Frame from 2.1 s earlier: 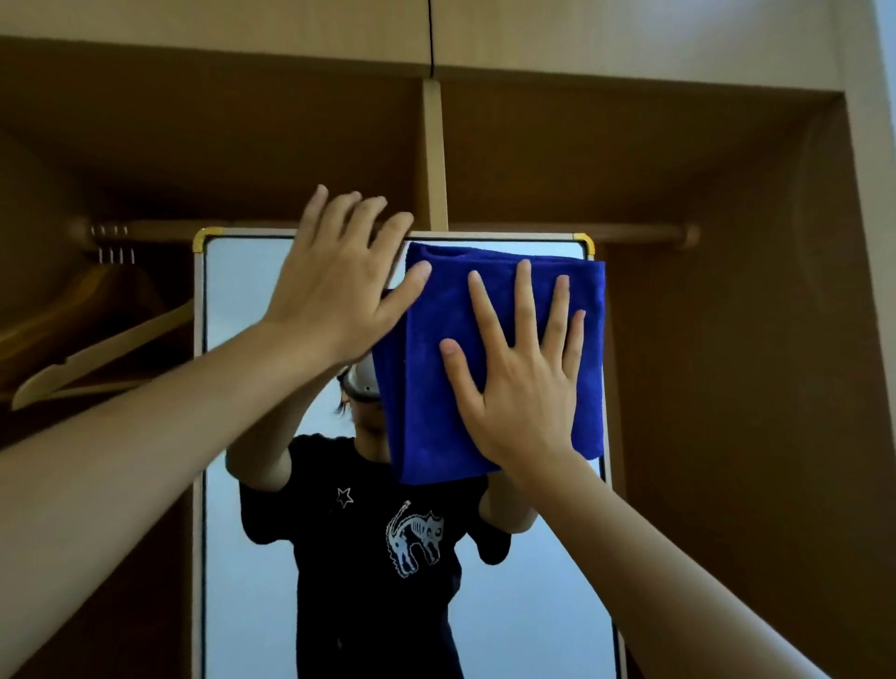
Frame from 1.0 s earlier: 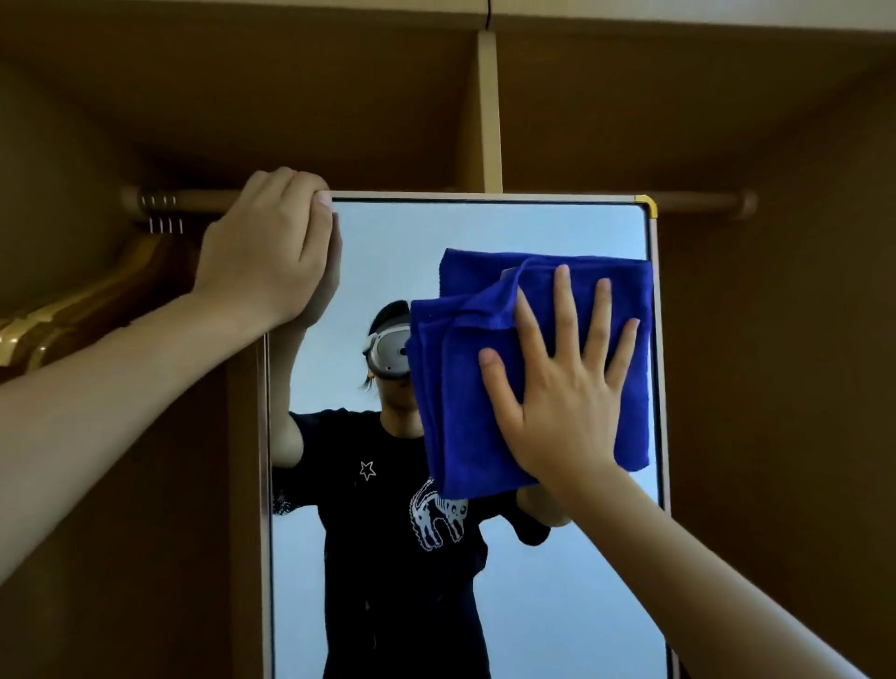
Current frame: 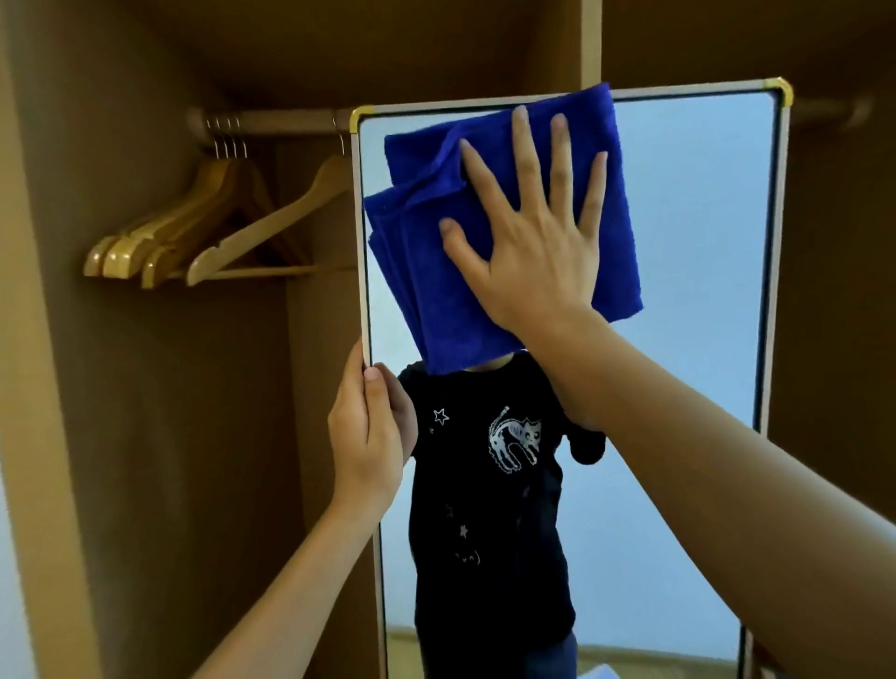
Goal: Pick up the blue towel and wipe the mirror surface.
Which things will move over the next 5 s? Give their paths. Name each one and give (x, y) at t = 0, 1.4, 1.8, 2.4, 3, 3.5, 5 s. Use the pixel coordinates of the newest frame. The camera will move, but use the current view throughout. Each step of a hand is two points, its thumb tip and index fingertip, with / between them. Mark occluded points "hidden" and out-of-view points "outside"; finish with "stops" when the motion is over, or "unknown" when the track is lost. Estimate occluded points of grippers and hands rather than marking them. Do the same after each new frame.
blue towel: (504, 228) (511, 292) (458, 220) (500, 322) (503, 432) (532, 462) (501, 456)
left hand: (372, 367)/(372, 331) (378, 371)/(362, 332) (362, 370)/(369, 333) (371, 382)/(367, 343) (371, 412)/(362, 374) (381, 410)/(370, 379) (577, 452)/(567, 377)
right hand: (450, 216)/(474, 141) (462, 267)/(499, 195) (404, 198)/(435, 120) (454, 300)/(490, 230) (452, 419)/(481, 348) (490, 437)/(530, 373) (712, 344)/(740, 284)

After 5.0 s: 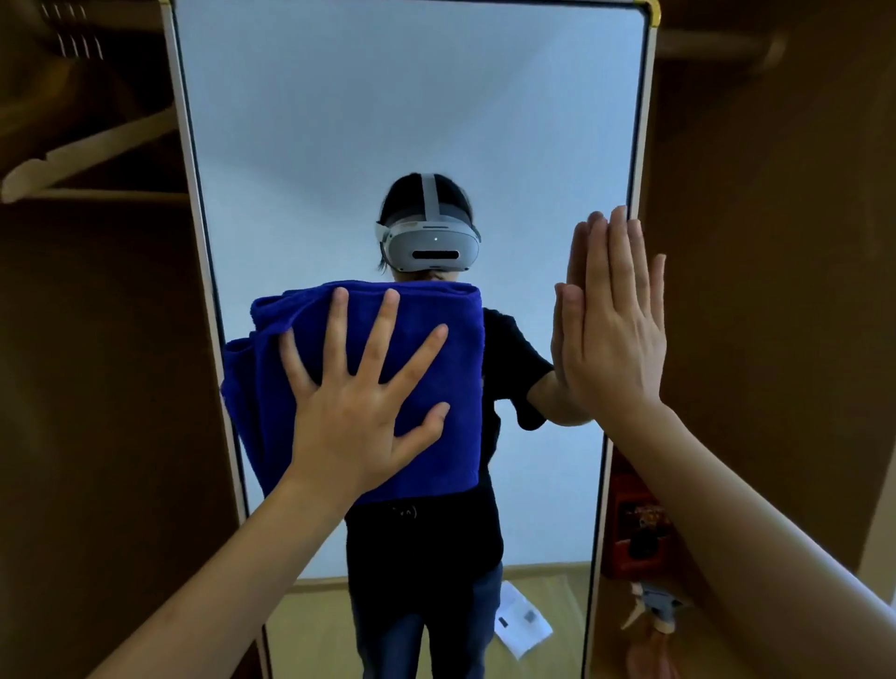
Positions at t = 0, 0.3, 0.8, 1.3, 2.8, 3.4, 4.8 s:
blue towel: (360, 392) (363, 388) (319, 407) (442, 425) (506, 530) (434, 516) (487, 608)
left hand: (442, 389)/(432, 312) (438, 386)/(429, 311) (404, 411)/(386, 333) (520, 437)/(521, 363) (564, 545)/(574, 481) (501, 506)/(483, 442) (556, 610)/(550, 550)
right hand: (578, 280)/(609, 218) (575, 280)/(608, 220) (570, 280)/(608, 220) (563, 283)/(603, 220) (560, 282)/(602, 218) (556, 338)/(598, 277) (589, 462)/(622, 417)

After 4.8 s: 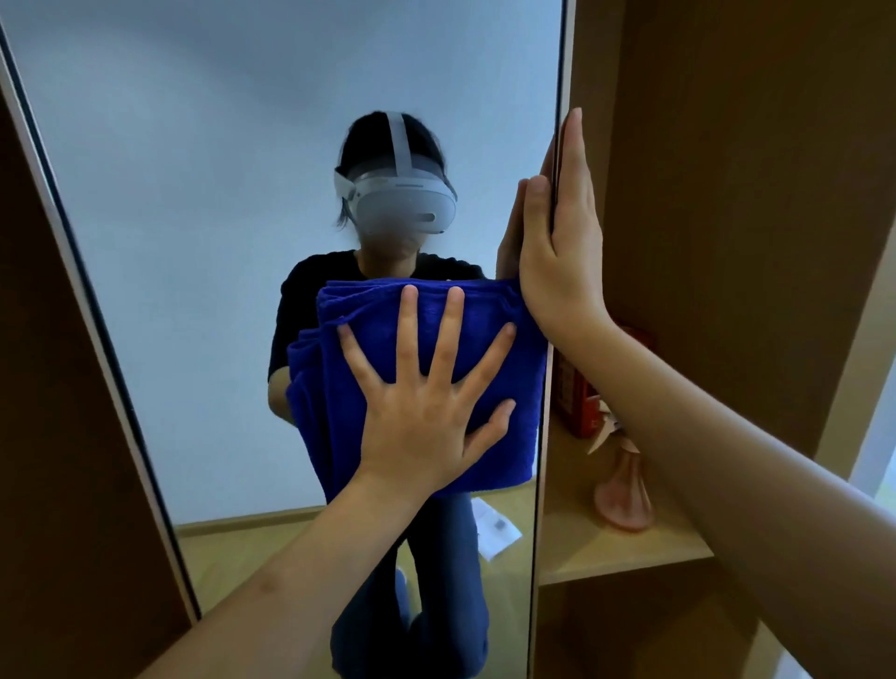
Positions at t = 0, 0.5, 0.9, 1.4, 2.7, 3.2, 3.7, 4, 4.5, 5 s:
blue towel: (420, 386) (385, 382) (423, 457) (412, 467) (404, 524) (428, 607) (316, 552) (326, 608) (279, 582) (369, 659)
left hand: (505, 385)/(495, 310) (470, 380)/(458, 302) (496, 461)/(499, 387) (485, 445)/(466, 382) (463, 515)/(459, 456) (470, 593)/(477, 542) (351, 526)/(344, 471) (363, 577)/(356, 527) (321, 553)/(318, 496) (410, 636)/(425, 590)
right hand: (540, 180)/(583, 120) (530, 175)/(580, 113) (525, 208)/(576, 144) (482, 389)/(492, 324) (535, 457)/(549, 403) (514, 469)/(550, 414) (499, 468)/(518, 419) (499, 463)/(522, 413) (496, 455)/(520, 407) (492, 462)/(514, 418)

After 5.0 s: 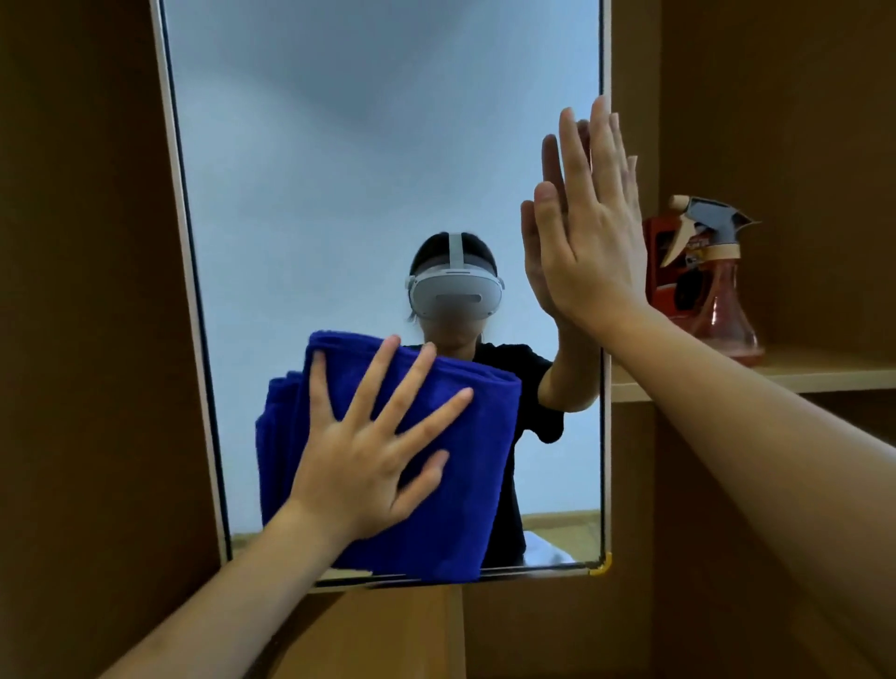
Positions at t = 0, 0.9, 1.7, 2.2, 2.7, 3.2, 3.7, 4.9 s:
blue towel: (392, 456) (463, 484) (449, 389) (412, 340) (420, 430) (450, 504) (389, 444) (560, 513)
left hand: (444, 440)/(463, 379) (512, 476)/(532, 413) (503, 360)/(503, 290) (467, 314)/(474, 245) (475, 417)/(501, 356) (501, 511)/(520, 435) (436, 411)/(431, 341) (601, 493)/(589, 413)
right hand: (543, 179)/(567, 106) (547, 181)/(573, 116) (560, 174)/(600, 113) (562, 177)/(602, 112) (556, 185)/(588, 122) (556, 186)/(584, 129) (558, 182)/(584, 128) (559, 179)/(583, 128)

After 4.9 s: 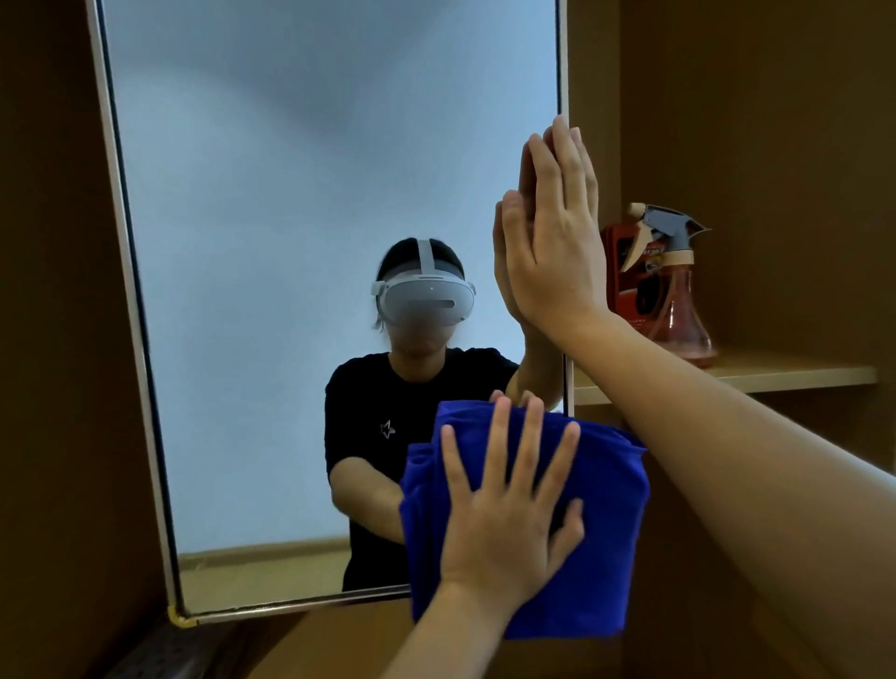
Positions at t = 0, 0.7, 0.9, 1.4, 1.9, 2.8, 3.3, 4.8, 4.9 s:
blue towel: (525, 518) (466, 425) (456, 425) (467, 434) (459, 268) outside outside outside outside
left hand: (565, 496)/(552, 416) (517, 397)/(483, 312) (513, 385)/(481, 310) (455, 408)/(470, 347) (443, 242)/(440, 172) outside outside outside outside
right hand: (519, 184)/(542, 134) (524, 186)/(543, 139) (543, 281)/(564, 219) (475, 427)/(520, 368) (470, 243)/(502, 176) outside outside outside outside

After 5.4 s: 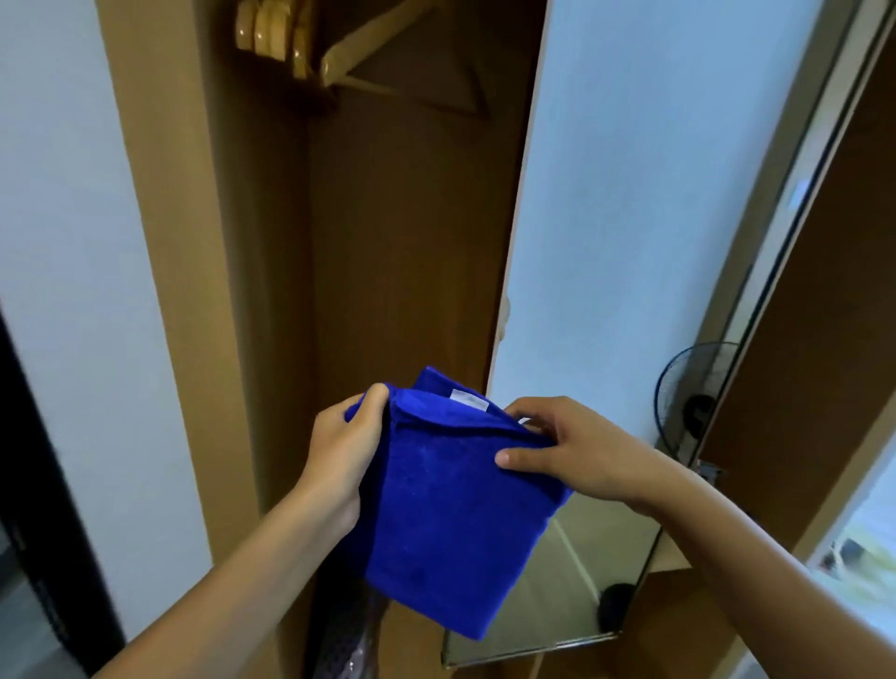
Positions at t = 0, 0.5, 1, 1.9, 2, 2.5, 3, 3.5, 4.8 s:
blue towel: (455, 497) (489, 290) (532, 194) (521, 178) (522, 181) (503, 296) (500, 276) (482, 405) (490, 480)
left hand: (391, 387)/(386, 421) (433, 185)/(435, 219) (468, 138)/(463, 131) (538, 124)/(511, 54) (543, 132)/(515, 60) (528, 271)/(521, 207) (530, 245)/(508, 175) (503, 371)/(490, 312) (527, 470)/(504, 409)
right hand: (492, 447)/(489, 437) (524, 180)/(508, 170) (535, 11)/(538, 56) (499, 14)/outside (510, 19)/outside (515, 36)/(537, 21) (506, 118)/(524, 93) (480, 297)/(493, 273) (475, 327)/(486, 299)

